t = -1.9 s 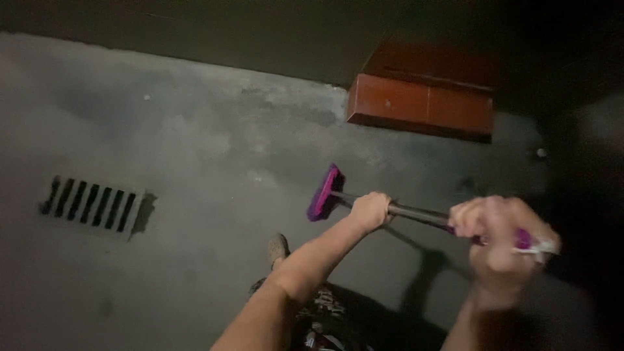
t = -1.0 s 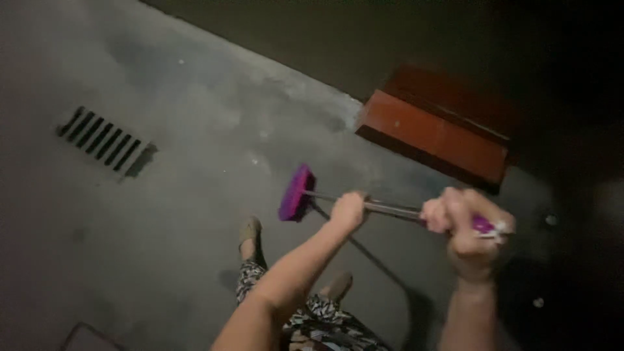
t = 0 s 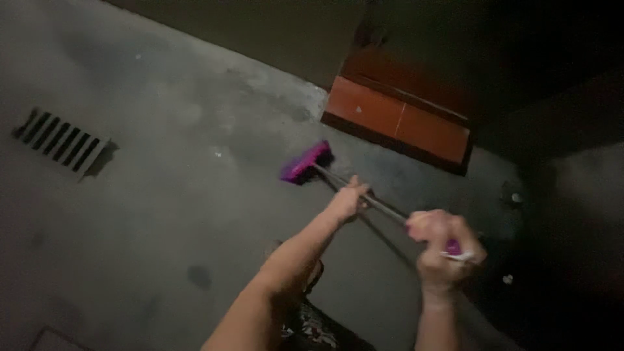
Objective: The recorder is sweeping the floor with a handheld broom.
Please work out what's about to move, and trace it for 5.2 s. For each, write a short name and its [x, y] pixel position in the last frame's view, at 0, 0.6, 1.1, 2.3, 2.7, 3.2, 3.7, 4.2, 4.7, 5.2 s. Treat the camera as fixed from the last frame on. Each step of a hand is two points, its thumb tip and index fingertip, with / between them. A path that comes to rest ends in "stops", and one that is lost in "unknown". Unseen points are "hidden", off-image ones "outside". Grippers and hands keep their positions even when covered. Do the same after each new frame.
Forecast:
purple broom with metal handle: [372, 201] [355, 186] [423, 204] [551, 219] [577, 223] [580, 232] [466, 196] [485, 211] [489, 242] [524, 262]
left hand: [363, 201]/[367, 192] [348, 184]/[352, 173] [403, 198]/[409, 183] [514, 206]/[507, 207] [537, 208]/[530, 206] [529, 215]/[530, 216] [423, 186]/[416, 187] [440, 204]/[438, 205] [435, 231]/[431, 230] [474, 249]/[481, 239]
right hand: [435, 223]/[426, 234] [430, 215]/[412, 227] [505, 215]/[494, 232] outside outside outside [613, 228]/[583, 236] outside/[611, 235] outside outside

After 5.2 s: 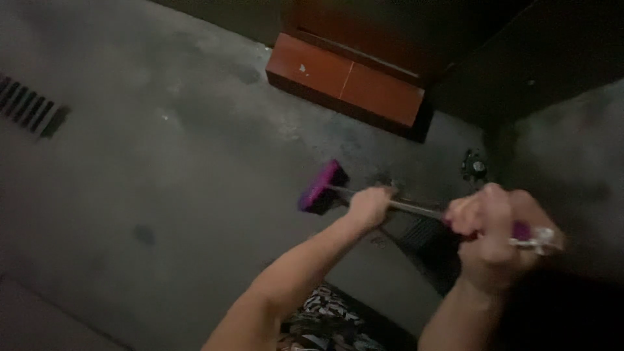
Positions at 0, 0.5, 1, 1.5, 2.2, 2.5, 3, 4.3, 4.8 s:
purple broom with metal handle: [398, 205] [338, 222] [391, 283] [316, 270] [414, 326] [329, 337] [411, 347] [383, 345] [379, 326]
left hand: [383, 203]/[393, 193] [335, 213]/[336, 209] [390, 259]/[394, 251] [311, 242]/[310, 235] [397, 294]/[391, 286] [321, 298]/[314, 287] [397, 307]/[399, 287] [370, 292]/[363, 285] [375, 283]/[370, 266]
right hand: [499, 186]/[478, 224] [412, 290]/[402, 270] [494, 342]/outside outside/[369, 336] outside outside outside outside outside

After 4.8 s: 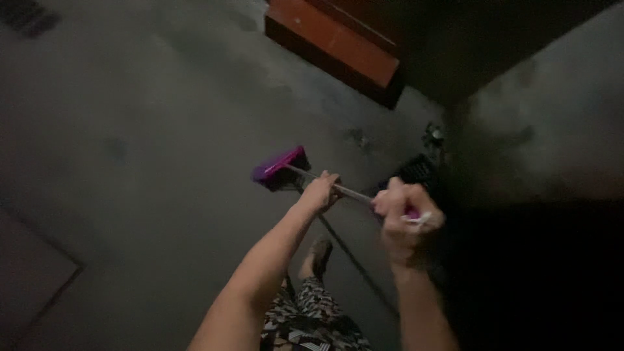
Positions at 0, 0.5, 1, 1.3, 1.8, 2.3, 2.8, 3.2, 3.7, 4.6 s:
purple broom with metal handle: [342, 190] [367, 197] [386, 198] [410, 203] [383, 160] [449, 199] [369, 201] [379, 197] [242, 237] [226, 284]
left hand: [340, 195]/[338, 180] [355, 198]/[349, 188] [368, 196]/[367, 186] [384, 200]/[383, 195] [388, 178]/[391, 167] [417, 187]/[425, 180] [362, 191]/[352, 189] [366, 201]/[367, 181] [242, 235]/[234, 226] [224, 270]/[224, 275]
right hand: [390, 201]/[387, 209] [458, 199]/[452, 232] [449, 203]/[444, 211] [505, 190]/[506, 214] [437, 188]/[435, 197] [541, 192]/[536, 217] [437, 196]/[429, 207] [492, 183]/[483, 185] [285, 222]/[289, 240] [258, 242]/[258, 253]

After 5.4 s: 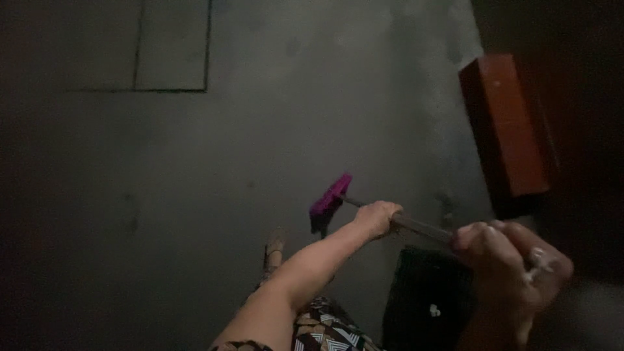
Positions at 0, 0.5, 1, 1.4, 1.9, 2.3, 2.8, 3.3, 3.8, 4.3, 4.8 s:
purple broom with metal handle: [405, 222] [355, 207] [424, 241] [404, 209] [439, 246] [410, 217] [400, 223] [432, 237] [402, 233] [418, 227] [396, 219]
left hand: [404, 218]/[396, 216] [353, 213]/[352, 199] [404, 241]/[419, 230] [389, 210]/[396, 197] [417, 244]/[431, 235] [394, 213]/[393, 208] [382, 223]/[385, 213] [403, 233]/[415, 219] [380, 226]/[391, 218] [399, 222]/[403, 213] [373, 212]/[381, 200]
right hand: [479, 220]/[491, 218] [447, 225]/[439, 244] [505, 269]/[503, 271] [474, 246]/[466, 261] [472, 248]/[467, 257] [432, 216]/[427, 225] [470, 225]/[461, 239] [587, 301]/[562, 306] [473, 250]/[467, 253] [541, 292]/[526, 295] [471, 232]/[468, 254]

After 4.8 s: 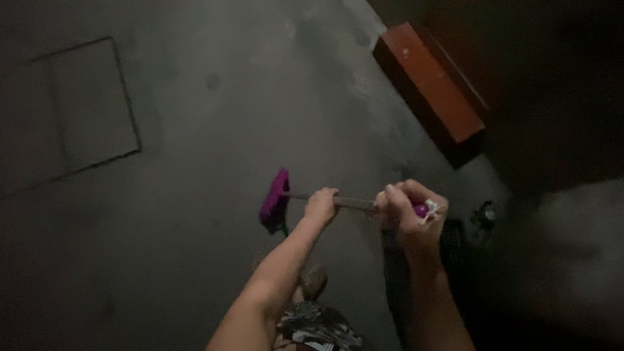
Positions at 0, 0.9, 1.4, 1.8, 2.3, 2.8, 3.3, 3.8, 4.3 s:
purple broom with metal handle: [344, 202] [330, 198] [375, 199] [385, 193] [398, 202] [382, 202] [377, 193] [438, 212] [380, 200]
left hand: [332, 204]/[336, 190] [320, 201]/[323, 192] [361, 200]/[368, 188] [365, 191]/[369, 180] [380, 204]/[382, 191] [370, 197]/[373, 188] [363, 189]/[366, 176] [419, 208]/[427, 199] [367, 200]/[369, 190]
right hand: [391, 188]/[394, 208] [375, 193]/[367, 208] [450, 185]/[444, 207] [483, 178]/[478, 200] [466, 185]/[467, 201] [439, 190]/[443, 208] [451, 191]/[448, 202] [542, 200]/[524, 206] [451, 199]/[449, 207]

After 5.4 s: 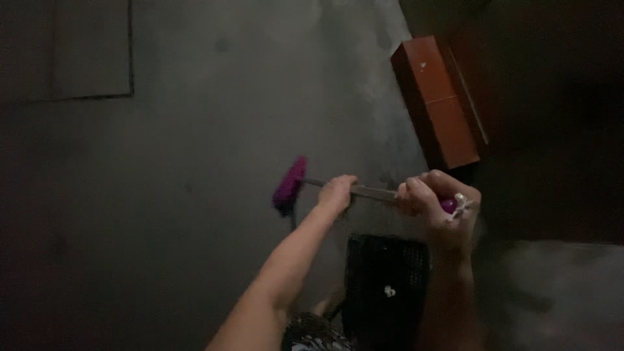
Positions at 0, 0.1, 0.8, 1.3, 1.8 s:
purple broom with metal handle: [360, 191] [367, 193] [307, 221] [348, 213] [233, 205]
left hand: [345, 190]/[353, 178] [354, 190]/[363, 180] [301, 212]/[297, 216] [338, 205]/[335, 204] [227, 194]/[231, 199]
right hand: [415, 176]/[411, 193] [419, 174]/[419, 199] [353, 211]/[348, 215] [370, 205]/[359, 212] [262, 203]/[259, 210]

